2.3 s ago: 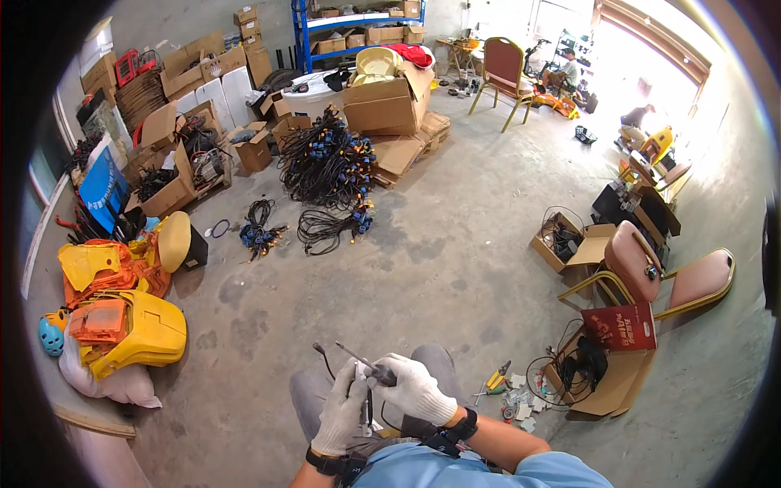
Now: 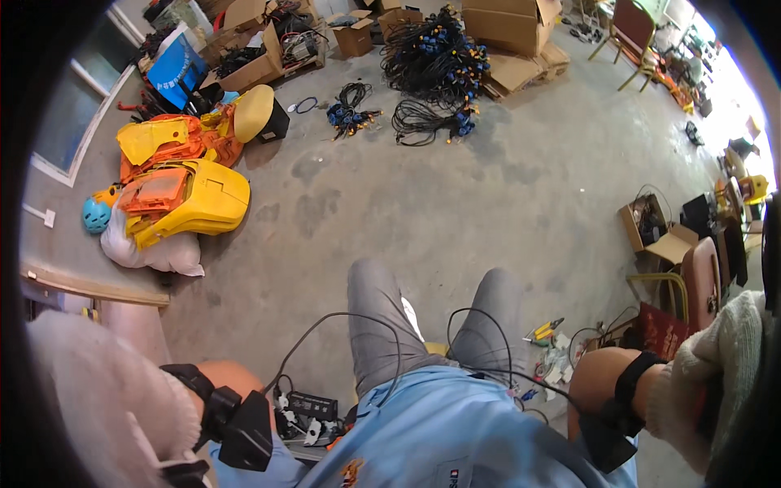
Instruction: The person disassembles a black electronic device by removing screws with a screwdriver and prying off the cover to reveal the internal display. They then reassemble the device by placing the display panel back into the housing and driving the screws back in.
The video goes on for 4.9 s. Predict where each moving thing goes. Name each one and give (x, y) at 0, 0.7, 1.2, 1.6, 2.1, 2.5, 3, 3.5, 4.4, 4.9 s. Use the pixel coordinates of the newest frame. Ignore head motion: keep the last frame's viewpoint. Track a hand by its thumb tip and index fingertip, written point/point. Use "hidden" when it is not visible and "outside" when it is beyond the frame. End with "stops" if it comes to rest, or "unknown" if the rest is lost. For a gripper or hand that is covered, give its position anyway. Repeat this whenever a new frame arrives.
screwdriver with black and red handle: hidden hidden hidden hidden (472, 262) (461, 272) (474, 266) (484, 263) (460, 318) (467, 311)
white-framed display unit with cable: hidden hidden hidden hidden (356, 303) (355, 318) (365, 316) (372, 305) (387, 300) (392, 299)
black oval cover: hidden hidden hidden hidden (361, 304) (360, 316) (371, 315) (378, 303) (393, 299) (397, 300)

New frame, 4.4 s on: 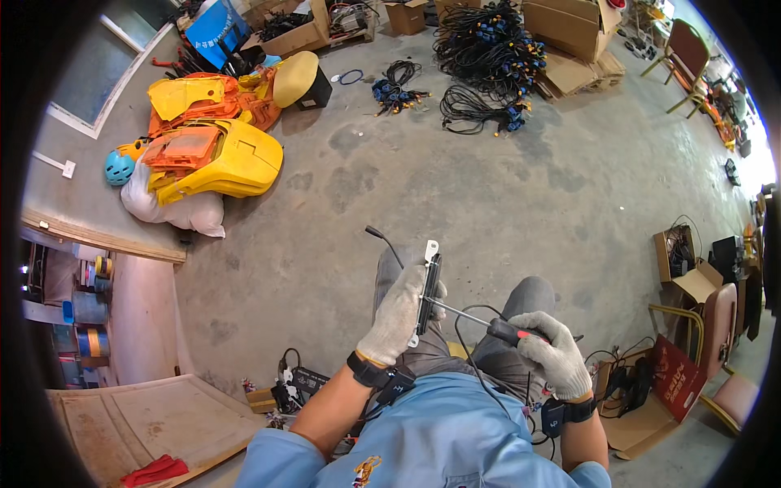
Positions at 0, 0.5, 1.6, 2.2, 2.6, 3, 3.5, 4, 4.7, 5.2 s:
screwdriver with black and red handle: (498, 327) (508, 321) (502, 310) (500, 313) (504, 309) (506, 308) (507, 312) (510, 314) (511, 310) (521, 308)
white-framed display unit with cable: (425, 295) (430, 295) (428, 290) (425, 291) (425, 290) (429, 291) (429, 291) (430, 292) (429, 289) (445, 287)
black oval cover: (431, 295) (435, 297) (433, 293) (431, 293) (430, 292) (434, 294) (434, 293) (435, 294) (434, 291) (451, 288)
left hand: (419, 269)/(437, 268) (426, 270)/(436, 257) (423, 262)/(439, 282) (420, 265)/(434, 272) (420, 264)/(433, 268) (421, 262)/(437, 280) (426, 265)/(438, 260) (426, 262)/(438, 276) (428, 265)/(438, 260) (444, 261)/(453, 249)
right hand: (524, 345)/(514, 328) (537, 324)/(526, 313) (539, 316)/(535, 300) (537, 313)/(525, 306) (540, 316)/(533, 299) (544, 310)/(531, 299) (534, 325)/(532, 301) (536, 327)/(533, 302) (550, 307)/(536, 300) (554, 313)/(548, 303)

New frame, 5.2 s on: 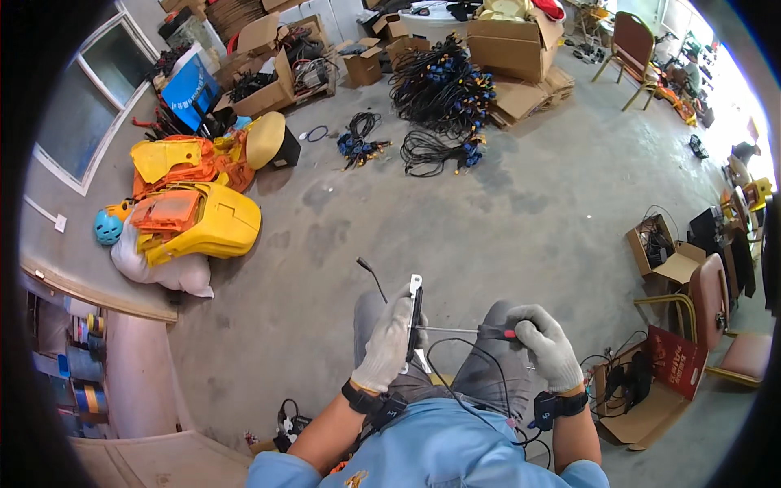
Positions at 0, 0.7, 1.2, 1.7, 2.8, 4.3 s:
screwdriver with black and red handle: (484, 332) (484, 332) (492, 322) (491, 326) (519, 315) (481, 349)
white-framed display unit with cable: (411, 323) (410, 327) (395, 321) (396, 319) (431, 303) (417, 300)
black oval cover: (416, 323) (414, 326) (403, 321) (404, 319) (436, 304) (423, 300)
left hand: (405, 301)/(414, 289) (400, 304)/(414, 296) (379, 296)/(410, 298) (386, 297)/(413, 298) (436, 276)/(443, 288) (408, 278)/(429, 287)
right hand: (516, 330)/(509, 322) (520, 331)/(514, 319) (530, 319)/(518, 313) (526, 324)/(519, 315) (545, 326)/(530, 323) (507, 369)/(501, 349)

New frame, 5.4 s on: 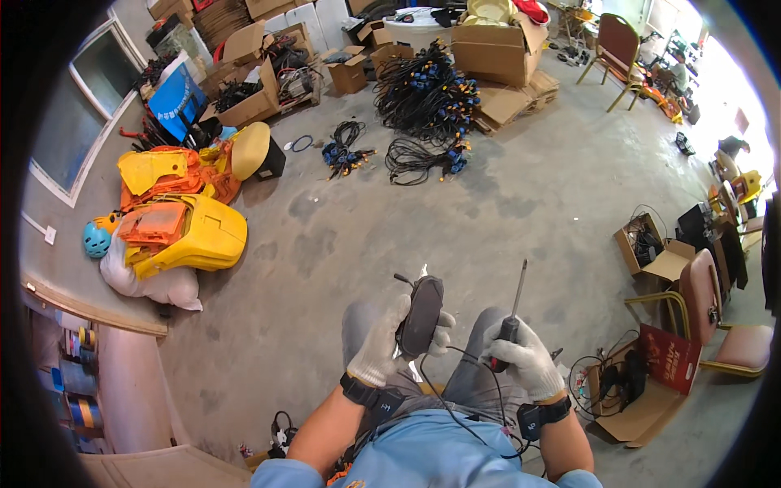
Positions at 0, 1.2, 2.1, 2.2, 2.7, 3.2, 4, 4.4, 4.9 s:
screwdriver with black and red handle: (510, 325) (483, 318) (514, 319) (516, 319) (509, 323) (501, 328) (501, 336) (559, 330) (548, 371)
white-framed display unit with cable: (415, 317) (449, 339) (421, 332) (422, 332) (419, 332) (417, 330) (412, 326) (390, 328) (369, 334)
black oval cover: (422, 317) (473, 349) (466, 343) (471, 343) (486, 343) (486, 344) (467, 342) (549, 310) (580, 342)
left hand: (399, 295)/(438, 302) (451, 335)/(447, 316) (407, 312)/(438, 310) (409, 312)/(439, 311) (432, 338)/(439, 331) (430, 344)/(433, 329) (419, 332)/(427, 328) (372, 309)/(403, 314) (348, 314)/(383, 318)
right hand: (494, 343)/(492, 338) (468, 326)/(460, 320) (501, 329)/(492, 310) (503, 331)/(492, 312) (494, 334)/(485, 315) (488, 337)/(484, 323) (488, 344)/(491, 333) (554, 317)/(550, 313) (545, 361)/(543, 365)

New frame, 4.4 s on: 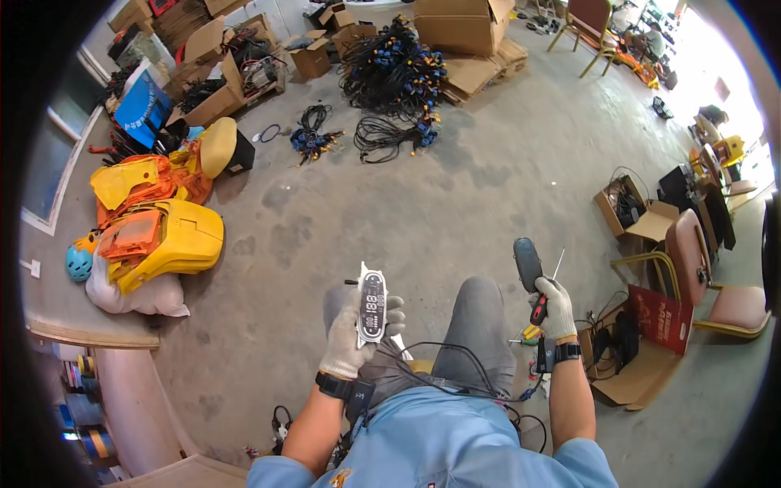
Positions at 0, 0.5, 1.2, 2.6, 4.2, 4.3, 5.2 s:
screwdriver with black and red handle: (545, 293) (539, 336) (513, 338) (479, 319) hidden hidden (475, 256)
white-framed display unit with cable: (372, 306) (353, 315) (360, 324) (400, 309) (418, 282) (407, 291) (405, 278)
black oval cover: (528, 265) (532, 318) (503, 334) (465, 307) (472, 308) stops
left hand: (352, 289)/(384, 291) (328, 297)/(365, 297) (334, 304)/(371, 304) (379, 290)/(417, 309) (393, 262)/(430, 267) (384, 272)/(420, 276) (376, 261)/(419, 266)
right hand: (539, 280)/(534, 277) (535, 325)/(534, 330) (501, 340)/(501, 344) (471, 323)/(472, 325) (576, 323)/(578, 322) (567, 304)/(572, 308) (461, 263)/(468, 269)

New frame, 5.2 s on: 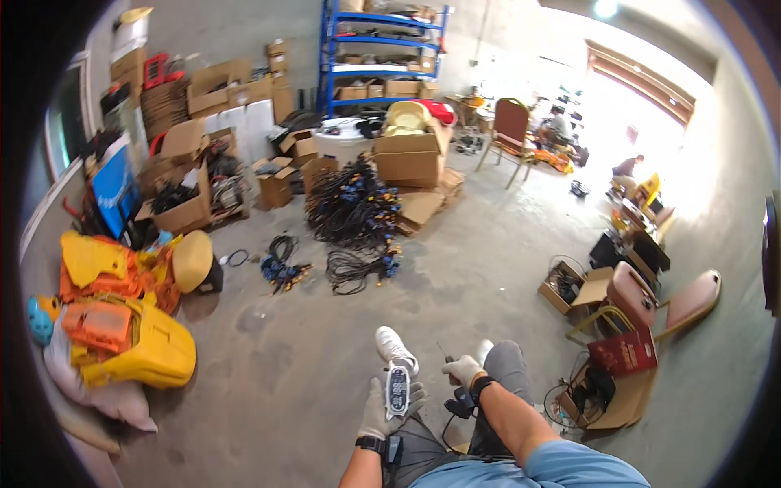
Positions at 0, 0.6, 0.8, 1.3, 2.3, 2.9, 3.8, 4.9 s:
screwdriver with black and red handle: (450, 362) (430, 411) (425, 406) (428, 410) (430, 419) (428, 416) (425, 393) (440, 409)
white-framed display unit with cable: (398, 389) (370, 399) (396, 392) (356, 406) (357, 422) (358, 424) (340, 398) (361, 396)
left hand: (370, 379)/(409, 377) (344, 386)/(381, 386) (381, 372)/(403, 377) (329, 397)/(361, 392) (332, 415)/(366, 421) (349, 420)/(367, 417) (352, 399)/(350, 390) (376, 403)/(375, 392)
right hand: (440, 371)/(446, 375) (420, 409)/(425, 416) (419, 417)/(418, 412) (422, 417)/(427, 420) (428, 419)/(435, 427) (423, 419)/(429, 427) (436, 398)/(426, 396) (455, 410)/(441, 412)

